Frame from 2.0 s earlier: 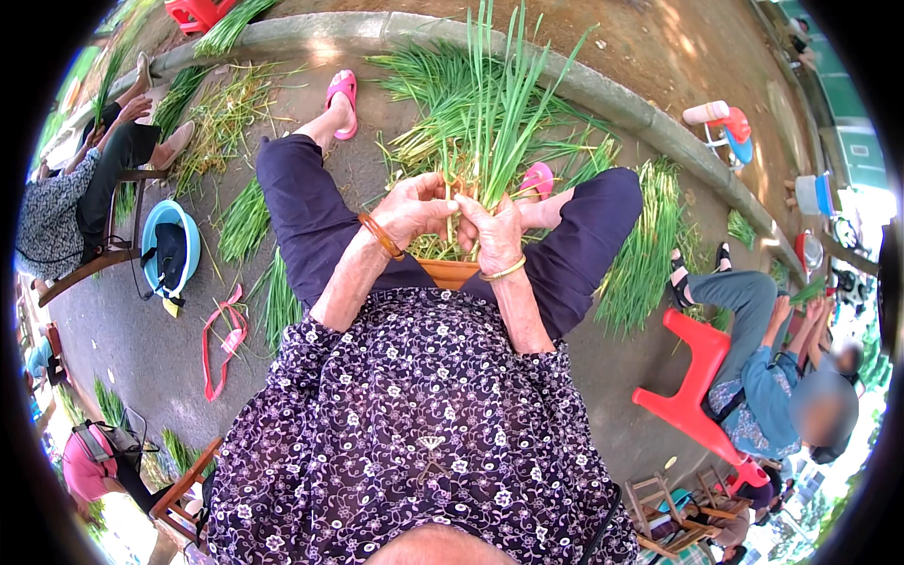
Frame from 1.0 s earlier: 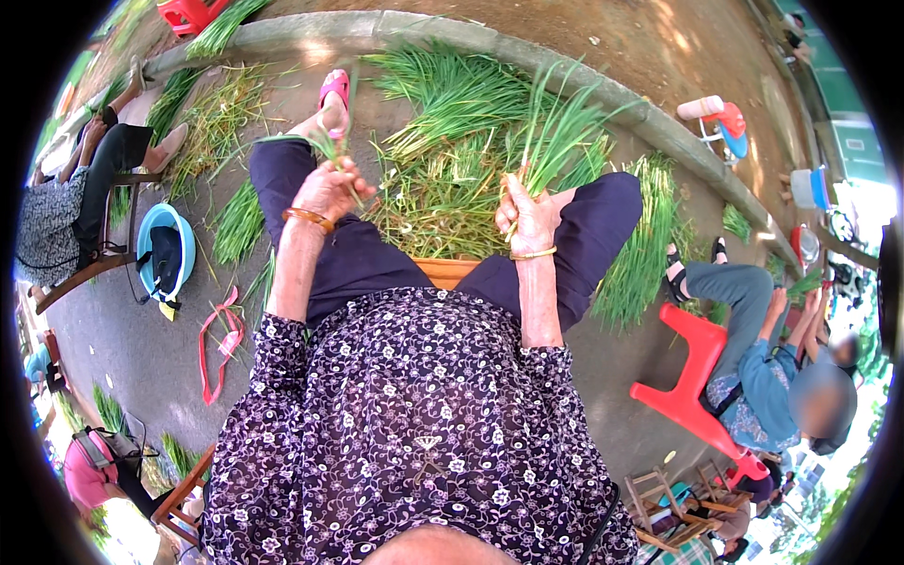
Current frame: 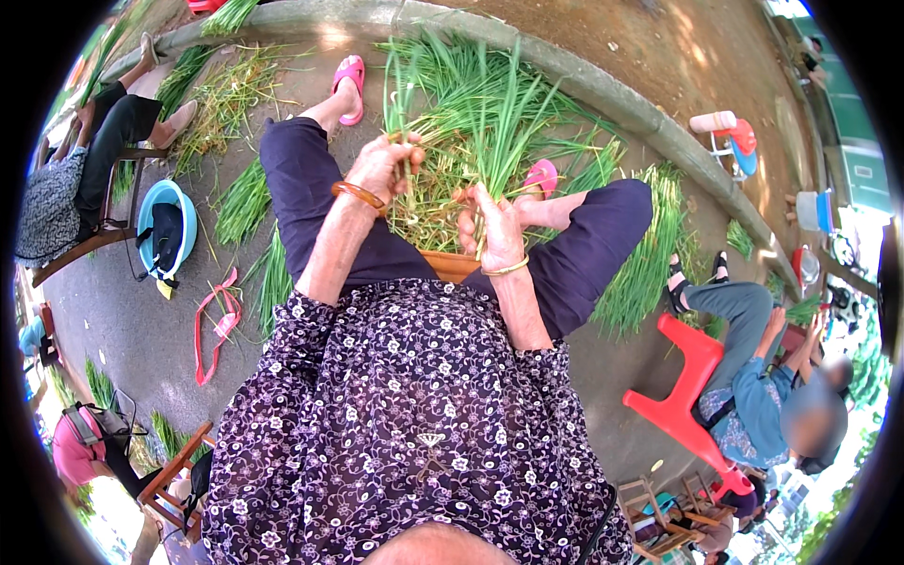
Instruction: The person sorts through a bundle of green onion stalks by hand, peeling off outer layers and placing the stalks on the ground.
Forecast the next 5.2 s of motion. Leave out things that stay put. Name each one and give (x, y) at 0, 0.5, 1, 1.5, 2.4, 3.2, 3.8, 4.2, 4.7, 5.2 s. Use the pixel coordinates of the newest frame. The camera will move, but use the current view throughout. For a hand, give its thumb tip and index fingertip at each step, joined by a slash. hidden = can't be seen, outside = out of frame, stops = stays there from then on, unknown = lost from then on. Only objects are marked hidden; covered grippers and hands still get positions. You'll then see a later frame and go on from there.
bunch of green onion stalks: (494, 158) (500, 161) (474, 160) (472, 157) (429, 146) (425, 143) (426, 152) (409, 154) (397, 144) (375, 138)
left hand: (410, 145)/(418, 137) (420, 184)/(425, 189) (459, 215)/(461, 219) (456, 213)/(463, 216) (422, 190)/(427, 195) (419, 191)/(428, 188) (431, 202)/(436, 191) (427, 199)/(431, 191) (420, 180)/(420, 174) (407, 167)/(401, 163)
right hand: (482, 185)/(469, 194) (491, 183)/(479, 191) (470, 187)/(455, 191) (474, 187)/(457, 188) (461, 204)/(460, 199) (465, 184)/(461, 182) (455, 187)/(452, 184) (456, 188)/(459, 180) (440, 222)/(440, 216) (483, 224)/(494, 203)

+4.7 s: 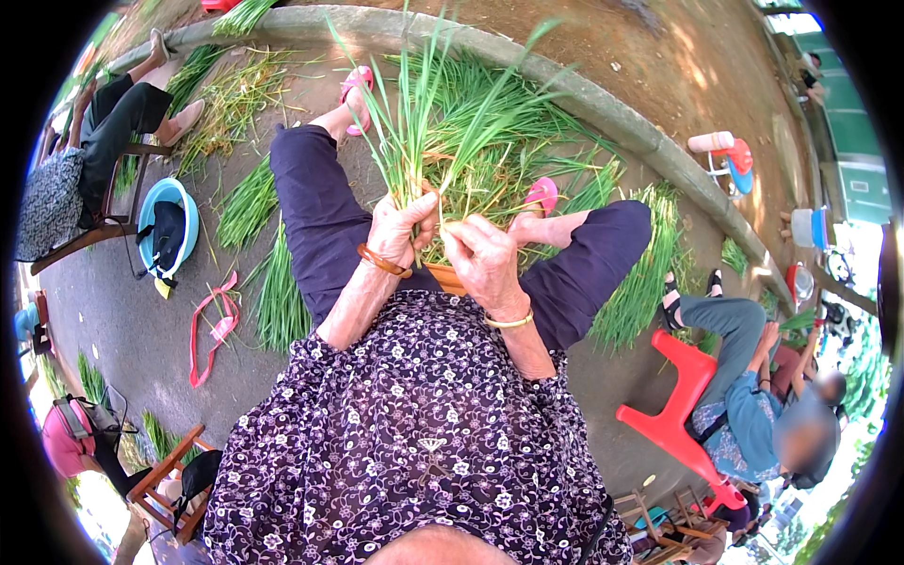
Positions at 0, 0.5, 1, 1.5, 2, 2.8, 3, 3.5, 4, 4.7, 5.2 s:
bunch of green onion stalks: (410, 158) (388, 150) (406, 159) (406, 164) (381, 155) (396, 164) (407, 163) (396, 164) (416, 160) (342, 119) (367, 122)
left hand: (431, 194)/(430, 188) (418, 181)/(412, 177) (434, 198)/(429, 191) (436, 203)/(433, 194) (410, 189)/(409, 182) (422, 193)/(416, 187) (436, 201)/(430, 195) (418, 194)/(416, 195) (433, 186)/(453, 189) (365, 124)/(369, 130) (386, 125)/(391, 131)
right hand: (449, 236)/(449, 230) (487, 239)/(499, 219) (440, 201)/(449, 186) (445, 191)/(450, 186) (414, 330)/(414, 328) (473, 182)/(463, 177) (464, 172)/(451, 174) (526, 160)/(512, 166) (443, 214)/(440, 238) (496, 260)/(487, 280) (475, 224)/(468, 201)

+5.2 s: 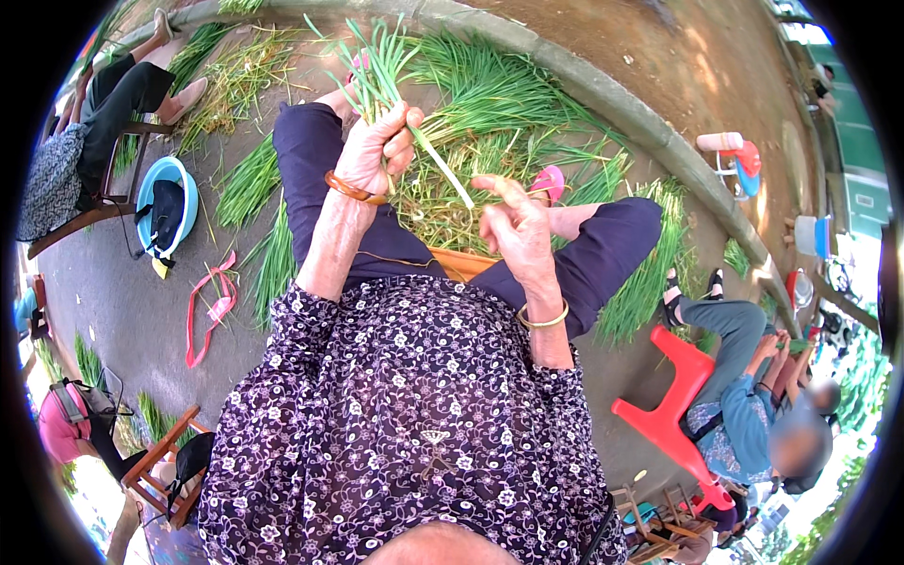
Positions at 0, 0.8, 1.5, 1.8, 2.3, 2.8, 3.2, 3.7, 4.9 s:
bunch of green onion stalks: (379, 99) (362, 90) (440, 135) (426, 132) (455, 161) (437, 166) (394, 150) (376, 160) (405, 172)
small bunch of peeled green onion stalks: hidden hidden hidden (587, 167) (551, 158) (563, 165) (581, 163) (608, 166) (595, 168)
left hand: (399, 102)/(403, 109) (367, 105)/(385, 96) (451, 166)/(457, 178) (434, 161)/(449, 168) (462, 197)/(477, 205) (458, 190)/(470, 192) (422, 172)/(427, 167) (396, 179)/(415, 182) (437, 197)/(454, 197)
right hand: (486, 210)/(480, 185) (458, 215)/(466, 218) (451, 206)/(447, 207) (583, 206)/(567, 205) (488, 179)/(478, 183) (502, 179)/(502, 191) (511, 184)/(513, 192) (536, 177)/(536, 186) (475, 187)/(468, 198)

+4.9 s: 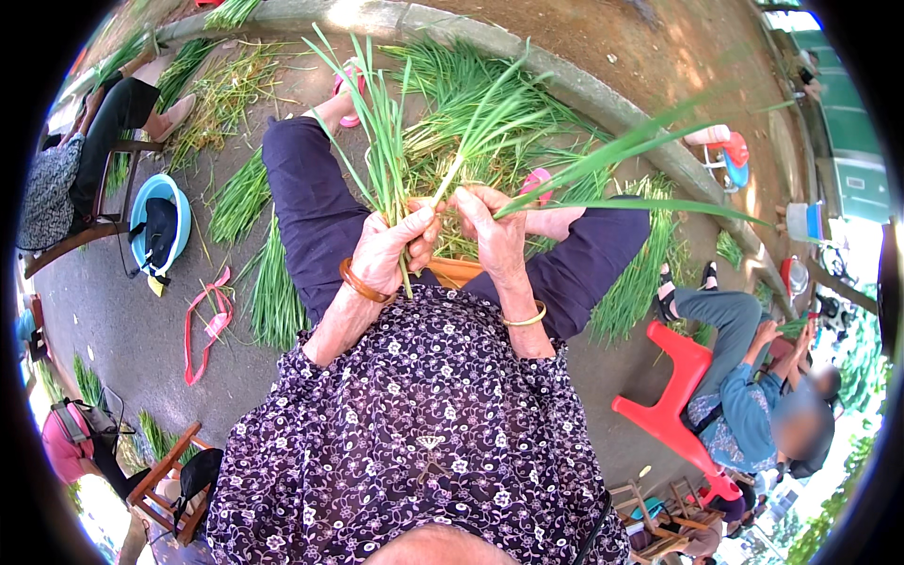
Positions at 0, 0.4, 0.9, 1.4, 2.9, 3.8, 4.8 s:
bunch of green onion stalks: (391, 184) (374, 178) (374, 177) (387, 191) (384, 189) (380, 184) (393, 192)
small bunch of peeled green onion stalks: (579, 169) (571, 162) (588, 186) (499, 153) (526, 160) (549, 179) (504, 162)
left hand: (424, 207)/(441, 206) (405, 205)/(421, 199) (402, 208)/(419, 201) (431, 220)/(436, 214) (417, 206)/(431, 202) (404, 209)/(424, 203) (428, 217)/(437, 219)
right hand: (461, 195)/(455, 206) (534, 178)/(507, 183) (534, 181)/(528, 170) (442, 180)/(444, 174) (477, 181)/(466, 185) (501, 182)/(493, 173) (448, 193)/(438, 190)

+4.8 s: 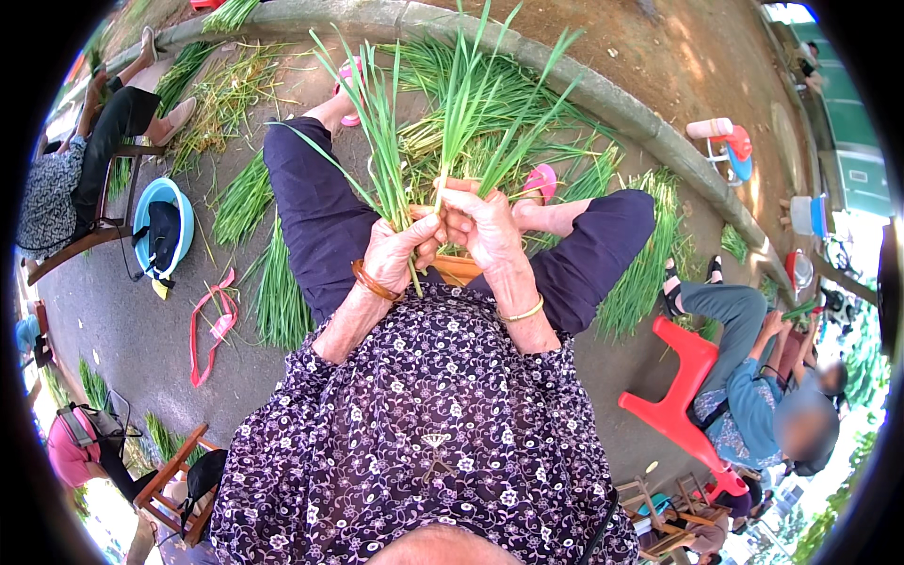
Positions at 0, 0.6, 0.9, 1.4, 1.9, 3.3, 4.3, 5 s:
bunch of green onion stalks: (394, 191) (387, 184) (387, 184) (385, 174) (387, 187) (400, 183) (426, 197) (386, 181)
small bunch of peeled green onion stalks: (506, 158) (527, 158) (525, 159) (467, 196) (511, 169) (540, 155) (484, 158) (523, 151)
left hand: (430, 215)/(439, 217) (418, 208)/(434, 205) (416, 206)/(432, 204) (414, 192)/(426, 192) (420, 208)/(431, 208) (416, 203)/(437, 212) (449, 233)/(456, 238) (412, 199)/(425, 211)
right hand: (450, 190)/(440, 187) (475, 184)/(464, 187) (479, 187)/(471, 185) (455, 214)/(431, 227) (470, 180)/(444, 178) (515, 178)/(506, 169) (446, 196)/(452, 199) (487, 186)/(496, 189)

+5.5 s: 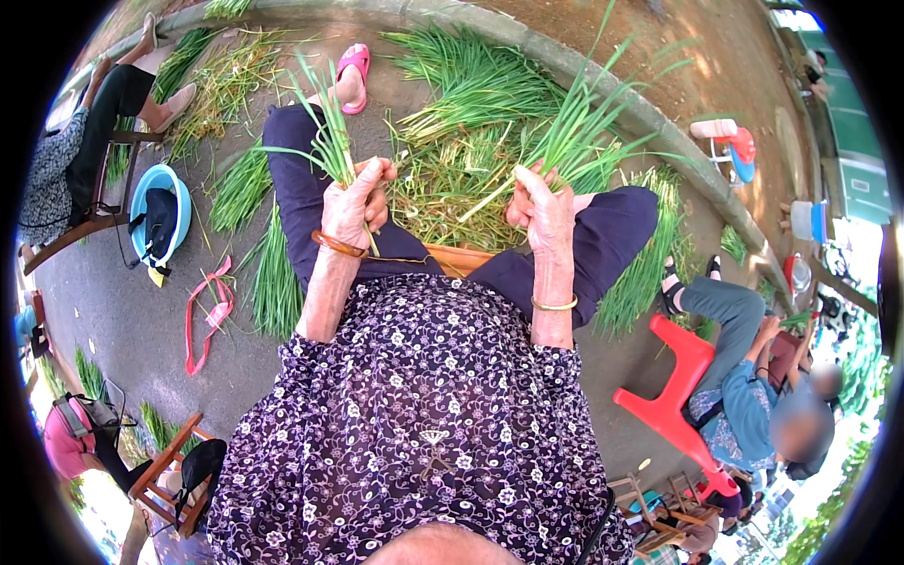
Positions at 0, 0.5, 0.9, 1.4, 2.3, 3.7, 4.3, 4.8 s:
bunch of green onion stalks: (340, 158) (423, 153) (423, 149) (406, 140) (367, 116) (345, 117) (372, 126) (389, 131)
small bunch of peeled green onion stalks: (562, 148) (497, 149) (498, 150) (480, 163) (496, 160) (483, 166) (478, 159) (456, 165)
left hand: (375, 162)/(389, 165) (453, 170)/(461, 176) (454, 175)/(462, 177) (439, 156)/(449, 158) (398, 124)/(408, 120) (372, 121)/(383, 119) (400, 142)/(415, 134) (419, 149)/(431, 142)
right hand: (520, 170)/(529, 175) (471, 197)/(479, 202) (468, 195)/(467, 200) (452, 206)/(440, 206) (457, 195)/(448, 195) (475, 201)/(478, 186) (461, 195)/(451, 205) (433, 209)/(435, 214)

